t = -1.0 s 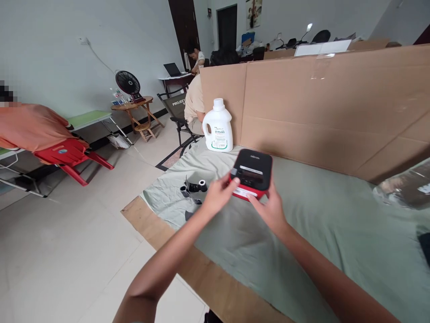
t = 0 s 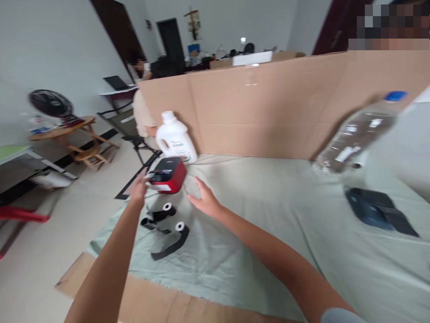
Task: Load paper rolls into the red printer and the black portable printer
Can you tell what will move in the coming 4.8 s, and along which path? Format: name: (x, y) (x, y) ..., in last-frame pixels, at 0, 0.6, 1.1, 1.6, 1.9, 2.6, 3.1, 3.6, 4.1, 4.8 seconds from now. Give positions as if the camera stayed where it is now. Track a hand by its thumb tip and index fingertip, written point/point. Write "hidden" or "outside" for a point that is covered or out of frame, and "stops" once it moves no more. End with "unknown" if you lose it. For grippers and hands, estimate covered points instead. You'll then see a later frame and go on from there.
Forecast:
black portable printer: (372, 208) (372, 208) (352, 205) (284, 216) (285, 225) (284, 227) (284, 221) (286, 218) stops
black paper roll with white end: hidden hidden hidden hidden hidden hidden (286, 217) (287, 213) (281, 201) (185, 201)
right hand: (190, 196)/(195, 176) (410, 248)/(428, 237) (355, 212)/(370, 206) (279, 226)/(299, 214) (276, 233)/(299, 223) (274, 235)/(298, 223) (274, 236)/(299, 223) (275, 234)/(297, 222) stops

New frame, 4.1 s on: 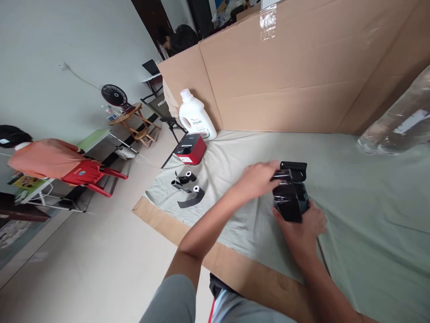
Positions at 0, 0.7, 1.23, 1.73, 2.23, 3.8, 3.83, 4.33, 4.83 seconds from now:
black portable printer: (292, 190) (291, 193) (291, 193) (300, 195) (300, 195) (294, 201) (295, 202) (292, 201) (288, 200)
black paper roll with white end: (190, 175) (188, 171) (187, 167) (270, 195) (291, 188) (293, 198) (293, 199) hidden hidden
black paper roll with white end: (282, 175) (201, 171) stops
left hand: (278, 179)/(278, 172) (206, 168)/(199, 167) (191, 170)/(191, 166) (271, 192)/(269, 182) (293, 198)/(289, 204) (300, 219)/(303, 238) (300, 219)/(302, 238) (294, 221)/(300, 238) (297, 225)/(298, 236)
right hand: (275, 205)/(306, 199) (274, 205)/(306, 199) (277, 205)/(307, 197) (276, 198)/(269, 190) (300, 186)/(292, 181) (300, 182)/(299, 176) (300, 184)/(299, 178) (293, 194)/(293, 183) (277, 196)/(293, 179)

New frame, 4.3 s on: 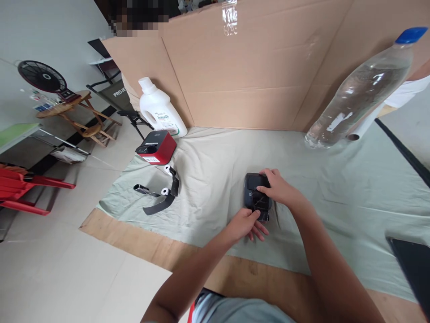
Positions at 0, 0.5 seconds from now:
right hand: (258, 187)/(258, 177) (245, 189)/(259, 172)

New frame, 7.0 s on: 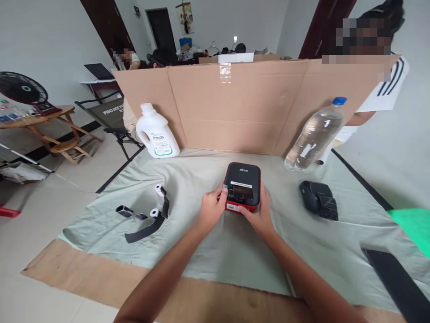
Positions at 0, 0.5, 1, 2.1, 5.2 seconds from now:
red printer with black lid: (243, 188) (249, 197) (249, 197) (249, 197) (249, 192)
left hand: (225, 188)/(230, 185) (225, 212)/(228, 200) (221, 233)/(224, 214) (235, 198)/(234, 180) (233, 197)/(234, 185)
right hand: (238, 203)/(258, 179) (259, 225)/(273, 200) (271, 251)/(272, 227) (261, 188)/(256, 179) (124, 211)/(121, 208)

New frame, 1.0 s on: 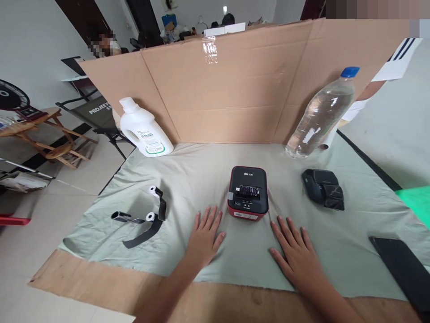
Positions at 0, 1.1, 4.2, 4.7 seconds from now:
thin black paper roll: (121, 217) (121, 217) (112, 215) (212, 190)
left hand: (221, 231)/(222, 212) (232, 195)/(230, 175) (230, 194)/(230, 181) unknown
right hand: (272, 246)/(272, 223) (260, 183)/(254, 173) (118, 217)/(115, 215) (210, 185)/(212, 182)

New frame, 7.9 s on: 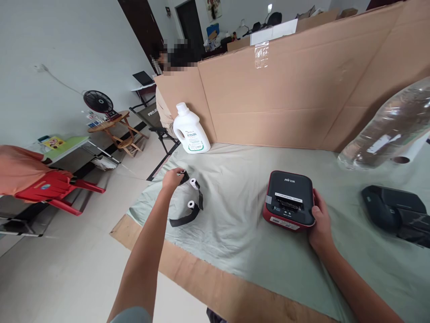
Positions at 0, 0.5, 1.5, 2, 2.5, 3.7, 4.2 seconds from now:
red printer with black lid: (290, 201) (290, 200) (205, 156) (184, 162) stops
black portable printer: (393, 212) (393, 212) (393, 212) (393, 212) (393, 212) (393, 212) (381, 203)
black paper roll with tapered tail: (182, 176) (180, 193) stops
left hand: (184, 175)/(183, 171) (178, 193)/(180, 190) (189, 160)/(194, 161) (174, 160)/(178, 164) (150, 192)/(146, 189) unknown
right hand: (311, 205)/(313, 190) (311, 204)/(311, 189) (203, 173)/(218, 145) (178, 170)/(187, 151) (256, 203)/(256, 185) (299, 254)/(297, 228) (372, 213)/(424, 197)

